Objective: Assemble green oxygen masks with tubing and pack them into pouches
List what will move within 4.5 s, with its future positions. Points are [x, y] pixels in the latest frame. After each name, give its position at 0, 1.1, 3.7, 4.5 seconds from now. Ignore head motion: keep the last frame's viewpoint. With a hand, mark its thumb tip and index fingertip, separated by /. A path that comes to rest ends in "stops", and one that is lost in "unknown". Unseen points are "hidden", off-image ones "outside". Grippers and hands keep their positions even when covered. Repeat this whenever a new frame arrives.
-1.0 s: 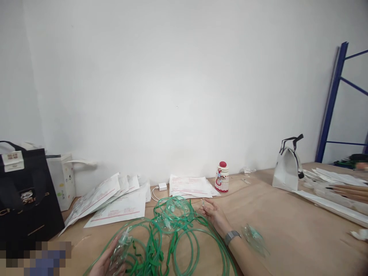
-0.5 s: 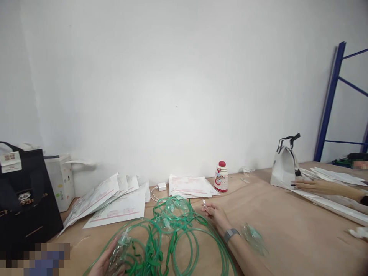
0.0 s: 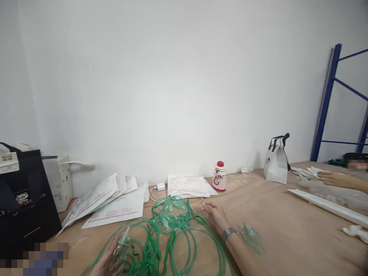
clear green oxygen mask: hidden [153, 215] [154, 213] [144, 201]
small clear plastic connector: [203, 202] [161, 211] [159, 176] [136, 173]
right hand: [201, 199]/[201, 204] [164, 214]/[165, 228] [170, 192]/[158, 204] [169, 207]/[165, 213]

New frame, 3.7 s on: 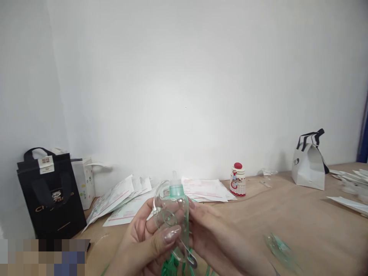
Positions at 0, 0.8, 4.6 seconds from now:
clear green oxygen mask: [173, 219] [162, 206] [168, 244]
small clear plastic connector: [175, 179] [153, 176] hidden
right hand: [188, 197]/[176, 209] [189, 214]/[184, 220] [184, 222]/[185, 233]

